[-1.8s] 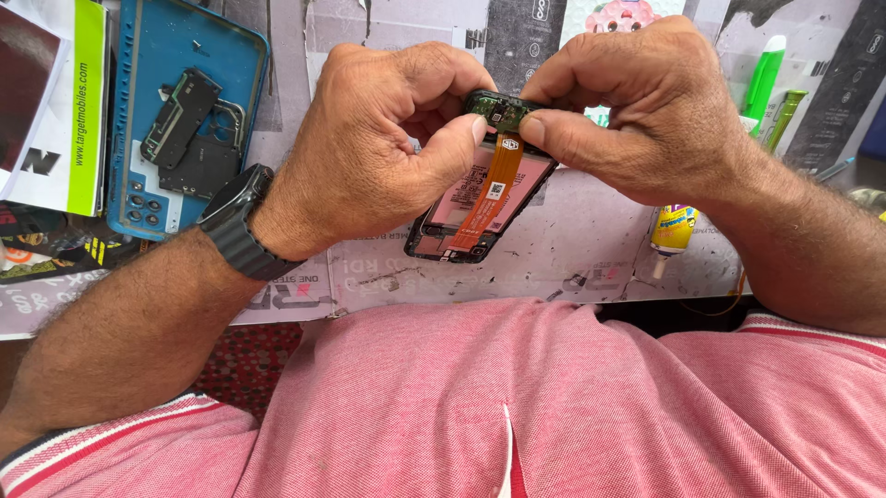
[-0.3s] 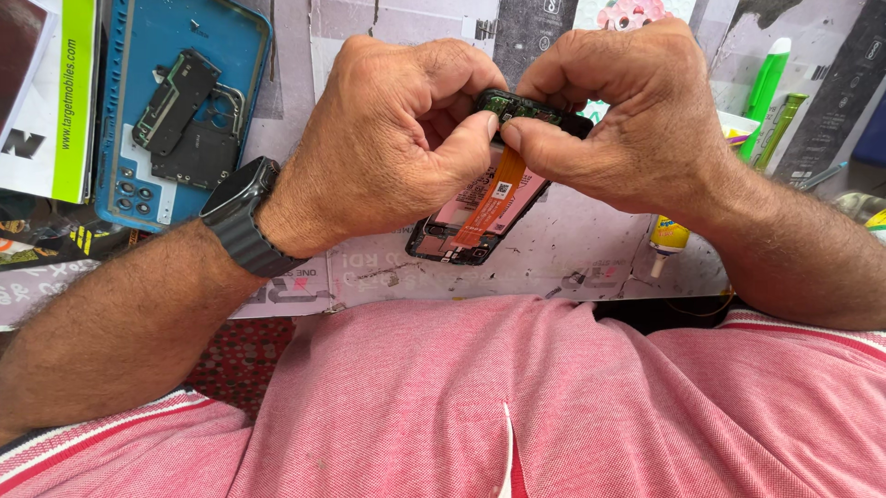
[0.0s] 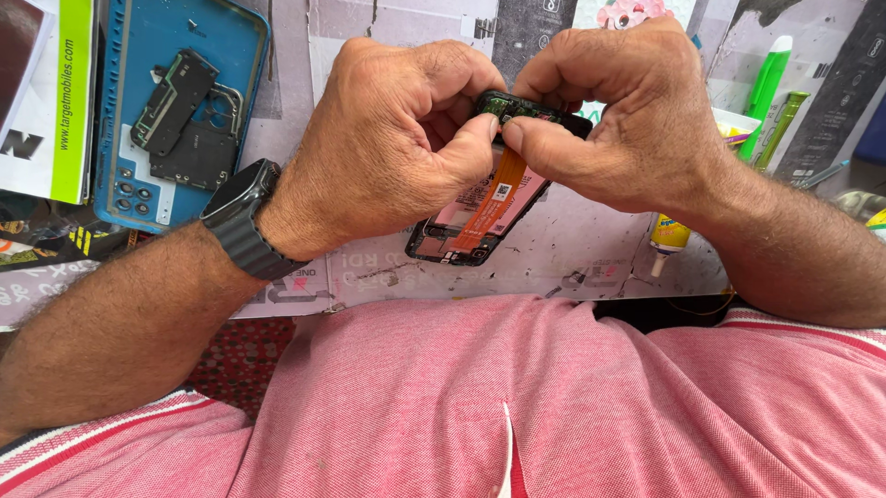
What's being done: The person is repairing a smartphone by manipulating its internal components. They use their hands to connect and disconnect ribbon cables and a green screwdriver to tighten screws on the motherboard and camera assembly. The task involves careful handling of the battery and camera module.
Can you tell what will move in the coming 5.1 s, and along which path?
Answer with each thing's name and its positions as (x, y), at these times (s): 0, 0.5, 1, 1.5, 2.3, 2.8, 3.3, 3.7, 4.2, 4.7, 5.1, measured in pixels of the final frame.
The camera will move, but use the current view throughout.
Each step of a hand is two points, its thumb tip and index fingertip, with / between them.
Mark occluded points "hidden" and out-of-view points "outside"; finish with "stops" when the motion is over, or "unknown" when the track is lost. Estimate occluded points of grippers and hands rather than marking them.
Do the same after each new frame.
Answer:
left hand: (490, 121)/(495, 116) (491, 119)/(500, 117) (483, 123)/(484, 119) (493, 118)/(495, 117) (480, 129)/(492, 120) (475, 137)/(490, 126) (498, 102)/(501, 94) (500, 103)/(506, 97) (480, 129)/(510, 115) (471, 130)/(492, 117) (472, 128)/(484, 119)
right hand: (518, 125)/(527, 115) (514, 128)/(526, 116) (515, 126)/(529, 116) (514, 131)/(522, 117) (514, 133)/(526, 122) (513, 131)/(527, 122) (512, 103)/(516, 91) (511, 103)/(516, 98) (523, 126)/(530, 112) (523, 124)/(530, 115) (519, 132)/(533, 119)

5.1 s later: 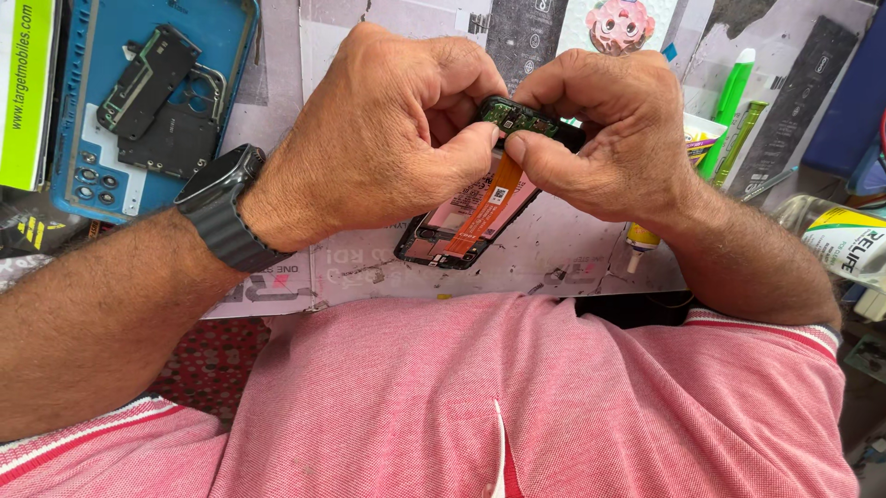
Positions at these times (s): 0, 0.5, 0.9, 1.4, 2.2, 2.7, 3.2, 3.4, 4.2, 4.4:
left hand: (480, 129)/(492, 120) (485, 132)/(494, 121) (488, 132)/(493, 119) (495, 133)/(492, 127) (502, 132)/(490, 127) (493, 131)/(493, 123) (486, 136)/(493, 124) (486, 134)/(491, 125) (480, 142)/(490, 132) (484, 143)/(492, 133)
right hand: (519, 133)/(533, 121) (513, 133)/(529, 123) (512, 134)/(532, 128) (512, 139)/(524, 130) (510, 140)/(519, 132) (508, 143)/(517, 136) (514, 145)/(522, 132) (508, 145)/(523, 134) stops

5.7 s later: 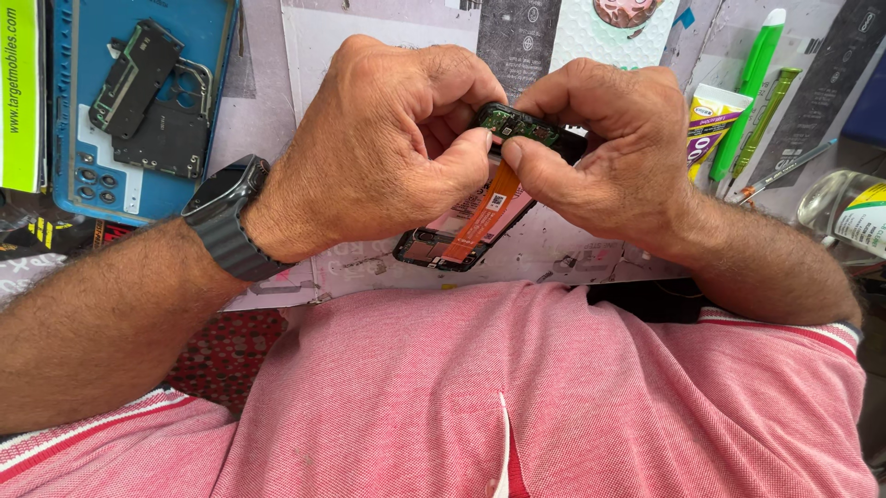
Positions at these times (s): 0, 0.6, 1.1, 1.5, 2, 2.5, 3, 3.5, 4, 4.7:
left hand: (479, 132)/(496, 116) (481, 133)/(497, 122) (493, 135)/(497, 124) (498, 137)/(494, 124) (498, 134)/(490, 133) (488, 131)/(488, 126) (498, 122)/(493, 113) (514, 109)/(520, 101) (505, 110)/(512, 102) (504, 111)/(507, 100)
right hand: (514, 140)/(530, 128) (512, 139)/(532, 130) (509, 138)/(528, 129) (508, 142)/(531, 135) (507, 139)/(531, 133) (508, 133)/(527, 128) (527, 145)/(522, 118) (517, 108)/(527, 90) (517, 109)/(524, 91) (521, 104)/(519, 100)

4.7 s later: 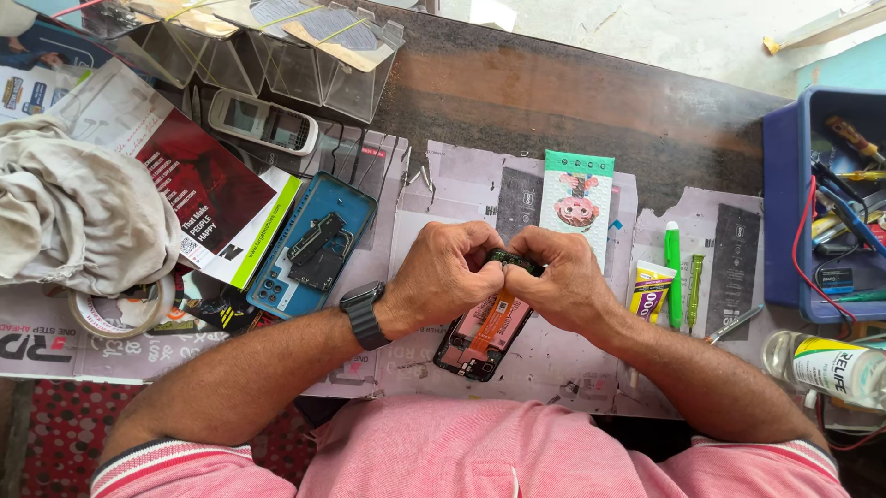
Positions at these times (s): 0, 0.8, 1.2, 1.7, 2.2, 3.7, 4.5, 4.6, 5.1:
opened smartphone with orange ribbon cable: (489, 315) (491, 311) (490, 304) (509, 293) (515, 234) (502, 260) (506, 273) stops
left hand: (497, 266)/(500, 263) (501, 263)/(501, 259) (496, 259)/(500, 251) (474, 241)/(492, 231) (478, 297)/(500, 250) (497, 285)/(502, 247) (499, 288)/(487, 242) (502, 286)/(485, 237) (495, 285)/(483, 253)
right hand: (512, 271)/(512, 270) (509, 260)/(509, 262) (522, 263)/(510, 258) (558, 275)/(548, 257) (594, 248)/(573, 222) (508, 301)/(518, 254) (513, 286)/(519, 262) (512, 289)/(516, 264) (510, 296)/(517, 269)

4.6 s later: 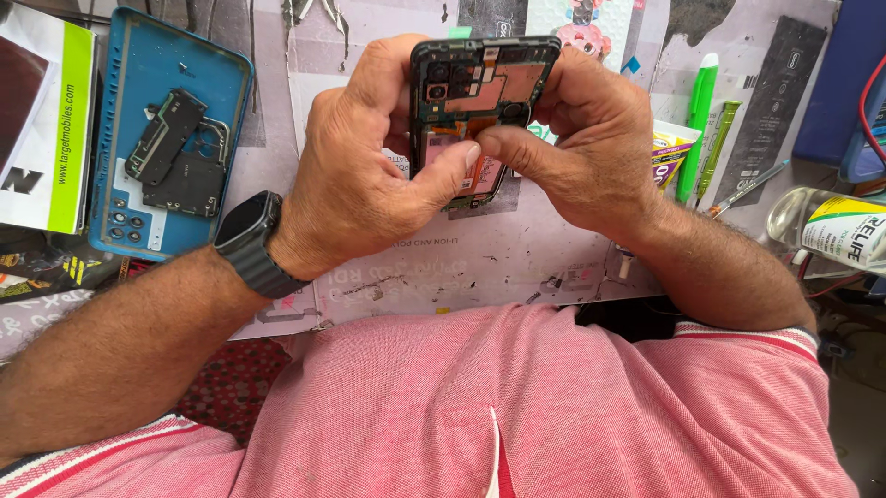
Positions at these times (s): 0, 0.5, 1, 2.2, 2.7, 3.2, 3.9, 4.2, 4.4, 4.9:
opened smartphone with orange ribbon cable: (476, 125) (476, 129) (476, 132) (469, 138) (468, 138) (470, 139) (463, 145) (464, 145) stops
left hand: (474, 148)/(442, 59) (463, 144)/(441, 90) (467, 146)/(443, 90) (469, 140)/(435, 94) (468, 141)/(434, 94) (469, 139)/(434, 87) (469, 148)/(436, 97) (474, 145)/(440, 98) (470, 151)/(441, 98) (454, 164)/(446, 79)
right hand: (489, 147)/(495, 103) (486, 159)/(496, 114) (491, 153)/(495, 116) (488, 155)/(493, 130) (485, 152)/(492, 133) (487, 152)/(490, 134) (478, 153)/(489, 142) stops

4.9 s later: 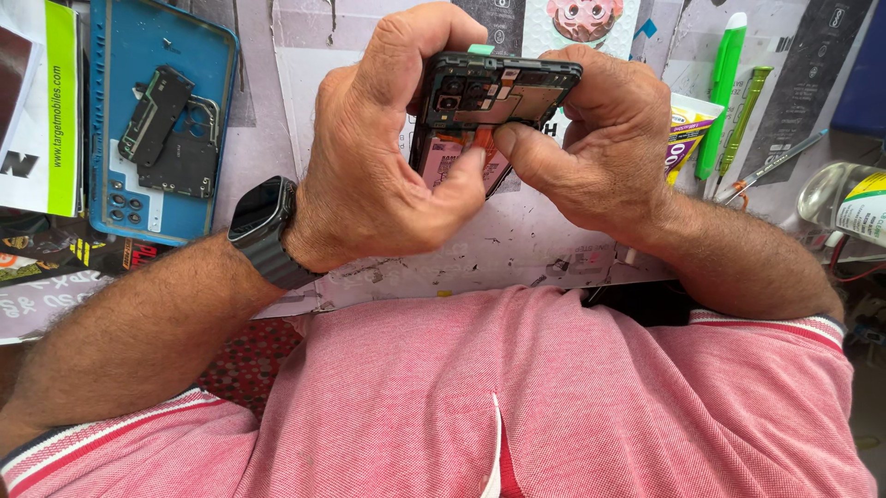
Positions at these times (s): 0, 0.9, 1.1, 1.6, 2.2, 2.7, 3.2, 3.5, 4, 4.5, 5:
left hand: (469, 143)/(460, 46) (479, 130)/(456, 61) (482, 127)/(457, 62) (481, 133)/(462, 61) (470, 137)/(451, 32) (471, 138)/(456, 36) (482, 138)/(463, 40) (482, 143)/(463, 45) (490, 135)/(473, 56) (479, 138)/(472, 50) (485, 143)/(474, 50)
right hand: (506, 132)/(511, 114) (496, 131)/(512, 118) (494, 131)/(508, 121) (496, 137)/(504, 121) (508, 132)/(506, 89) (514, 127)/(515, 96) (512, 132)/(517, 97) (512, 138)/(519, 109) (503, 149)/(518, 115) (500, 153)/(518, 112) (508, 143)/(517, 116)

